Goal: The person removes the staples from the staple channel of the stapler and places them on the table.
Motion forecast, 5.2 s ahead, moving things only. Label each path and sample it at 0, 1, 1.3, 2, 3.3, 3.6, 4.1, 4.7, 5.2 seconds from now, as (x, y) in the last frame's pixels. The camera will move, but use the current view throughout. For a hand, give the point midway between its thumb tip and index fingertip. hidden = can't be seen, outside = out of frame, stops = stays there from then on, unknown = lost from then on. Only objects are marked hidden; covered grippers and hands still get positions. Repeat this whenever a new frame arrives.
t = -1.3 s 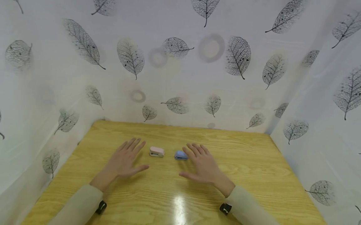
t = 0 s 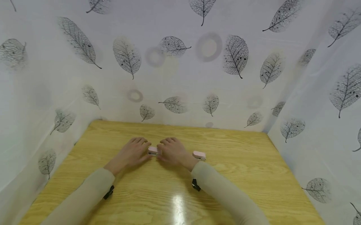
small pink stapler: (153, 151) (152, 154) (151, 158) (146, 171) (144, 174) (144, 174) (144, 174) (145, 173) (147, 172)
left hand: (151, 151) (146, 157) (145, 161) (140, 174) (143, 179) stops
right hand: (157, 152) (156, 153) (154, 156) (150, 168) (144, 173) (144, 173) (144, 172) (145, 171) (149, 165)

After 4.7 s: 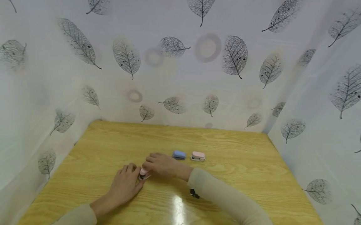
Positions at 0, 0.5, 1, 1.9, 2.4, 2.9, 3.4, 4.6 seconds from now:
right hand: (145, 172) (149, 165) (151, 161) (152, 157) (154, 157) (149, 166) (144, 171) (142, 174)

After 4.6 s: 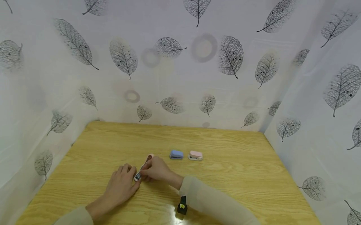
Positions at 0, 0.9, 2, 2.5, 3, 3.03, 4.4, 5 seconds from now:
strip of silver staples: hidden hidden (140, 174) (148, 173) (146, 187) (146, 187) (144, 191) (144, 191)
right hand: (139, 174) (140, 173) (141, 174) (149, 172) (148, 186) (148, 186) (169, 164) (175, 156)

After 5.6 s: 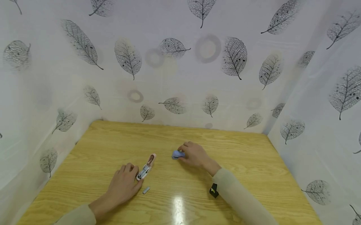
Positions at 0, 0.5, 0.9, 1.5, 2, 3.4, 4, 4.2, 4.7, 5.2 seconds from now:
small blue stapler: (178, 154) (177, 156) (176, 161) (175, 170) (174, 176) (173, 177) (172, 176) (172, 175) stops
left hand: (140, 178) (139, 179) (141, 177) (159, 185) (166, 187) (169, 181) stops
right hand: (178, 156) (177, 157) (176, 161) (175, 170) (173, 176) (172, 178) (173, 175) (174, 173) (175, 171) (178, 168)

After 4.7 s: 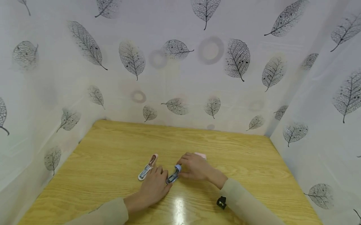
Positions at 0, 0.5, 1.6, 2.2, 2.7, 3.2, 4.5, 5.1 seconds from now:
strip of silver staples: hidden hidden hidden hidden hidden hidden (168, 179) (176, 177)
right hand: (177, 171) (180, 169) (175, 165) (179, 162) (180, 165) (174, 171) (168, 178) (178, 176)

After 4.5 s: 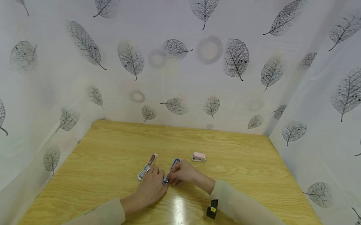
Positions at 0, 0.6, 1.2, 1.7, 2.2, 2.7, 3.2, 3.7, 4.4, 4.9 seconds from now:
small pink stapler: (199, 157) (199, 157) (199, 157) (199, 157) (199, 157) (199, 157) (197, 156) (198, 156) (201, 164) (201, 174)
strip of silver staples: (167, 179) (175, 176) (172, 193) (171, 193) (171, 192) (171, 192) (171, 192) (171, 192) hidden hidden
left hand: (164, 183) (165, 183) (165, 183) (165, 183) (165, 183) (165, 183) (165, 183) (165, 183) (181, 183) (192, 184)
right hand: (167, 178) (177, 175) (173, 191) (172, 189) (183, 173) (194, 157) (197, 152) (196, 156) (200, 164) (199, 174)

